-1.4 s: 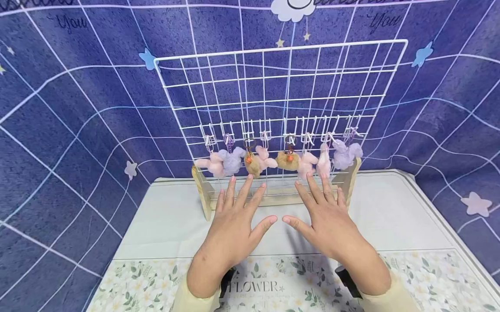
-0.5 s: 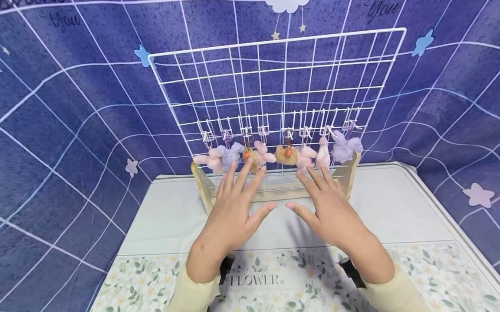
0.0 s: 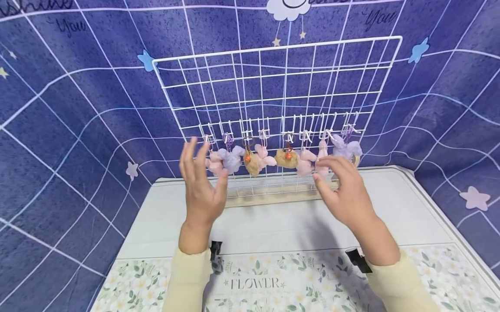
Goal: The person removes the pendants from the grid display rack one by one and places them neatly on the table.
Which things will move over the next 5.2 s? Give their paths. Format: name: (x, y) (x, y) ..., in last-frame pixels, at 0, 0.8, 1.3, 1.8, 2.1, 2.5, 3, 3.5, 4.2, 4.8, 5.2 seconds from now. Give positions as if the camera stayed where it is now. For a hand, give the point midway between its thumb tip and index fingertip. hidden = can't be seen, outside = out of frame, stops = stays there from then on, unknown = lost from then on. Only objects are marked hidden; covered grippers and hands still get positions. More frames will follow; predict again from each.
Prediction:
purple plush bunny pendant: (345, 150) (345, 150) (340, 150) (347, 155) (350, 162) (352, 165) (350, 178) (346, 203) (338, 228) (338, 231) (337, 226)
left hand: (211, 156) (188, 154) (190, 159) stops
right hand: (312, 170) (345, 140) (334, 145) (338, 150) (342, 151) (343, 151) (341, 160) (335, 189) (336, 216) (332, 219) (324, 203)

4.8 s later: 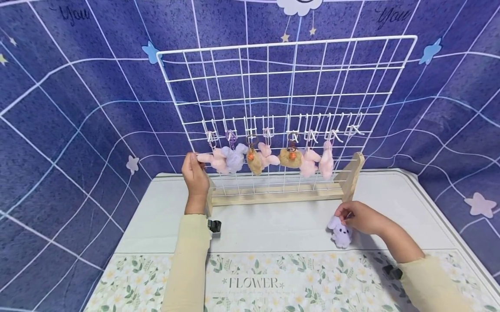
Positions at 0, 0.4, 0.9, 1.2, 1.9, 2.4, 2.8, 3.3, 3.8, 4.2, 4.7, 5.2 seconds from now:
pink plush bunny pendant: (327, 162) (327, 162) (327, 162) (325, 161) (331, 164) (337, 157) (340, 157) (338, 157) (338, 176) (338, 184) (331, 195) (323, 207)
right hand: (334, 221) (327, 204) (323, 166) (319, 161) (327, 163) (333, 160) (333, 159) (334, 163) (334, 174) (333, 182) (322, 192) (317, 206)

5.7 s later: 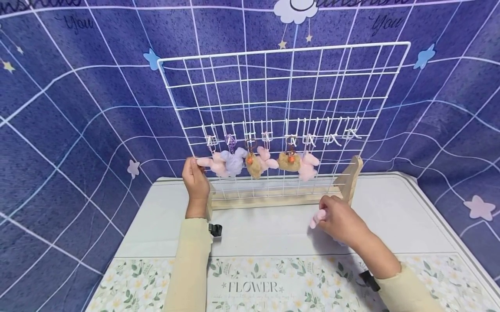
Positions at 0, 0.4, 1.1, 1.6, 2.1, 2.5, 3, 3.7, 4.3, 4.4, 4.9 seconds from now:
pink plush bunny pendant: (318, 218) (316, 221) (317, 228) (319, 233) stops
pink plush bunny pendant: (308, 167) (308, 167) (308, 167) (308, 167) (308, 167) (305, 168) (309, 165) (308, 172) (313, 173) (314, 173) (310, 181)
right hand: (315, 217) (313, 222) (317, 239) (306, 204) (302, 171) (296, 166) (307, 164) (308, 166) (313, 162) (313, 163) (307, 180)

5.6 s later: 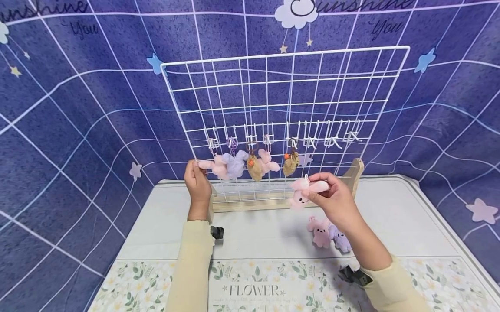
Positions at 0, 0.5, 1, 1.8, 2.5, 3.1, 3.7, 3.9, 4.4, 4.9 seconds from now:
pink plush bunny pendant: (303, 194) (301, 219) (303, 229) (305, 236) stops
brown plush bear pendant: (291, 164) (291, 164) (291, 164) (291, 164) (291, 164) (291, 164) (297, 170) (297, 172) (299, 180) (300, 189)
right hand: (301, 187) (295, 207) (296, 219) (296, 224) (287, 187) (291, 169) (294, 170) (293, 169) (290, 179) (289, 186)

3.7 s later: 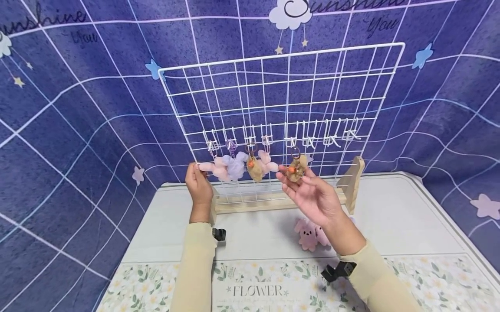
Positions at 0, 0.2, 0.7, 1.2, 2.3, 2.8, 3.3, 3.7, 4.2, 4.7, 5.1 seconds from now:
brown plush bear pendant: (296, 170) (296, 172) (298, 180) (300, 189) (289, 202) (283, 196) (284, 195) (284, 196) (282, 197) (281, 199) (280, 204)
right hand: (293, 170) (291, 169) (289, 179) (289, 186) (280, 188) (281, 190) (281, 193) (280, 193) (279, 197) (278, 200) (278, 203)

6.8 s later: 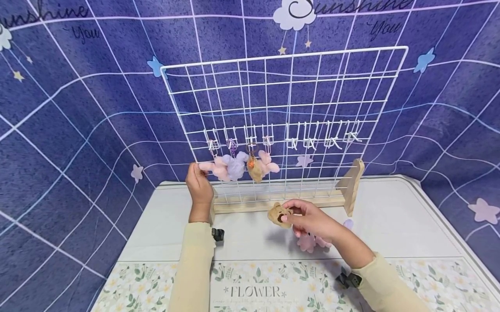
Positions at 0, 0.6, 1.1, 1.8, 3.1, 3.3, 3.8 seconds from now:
brown plush bear pendant: (280, 216) (280, 216) (280, 218) (281, 222) (283, 232) (283, 233) (283, 237)
right hand: (276, 215) (277, 215) (276, 218) (277, 222) (278, 232) (278, 233) (279, 236)

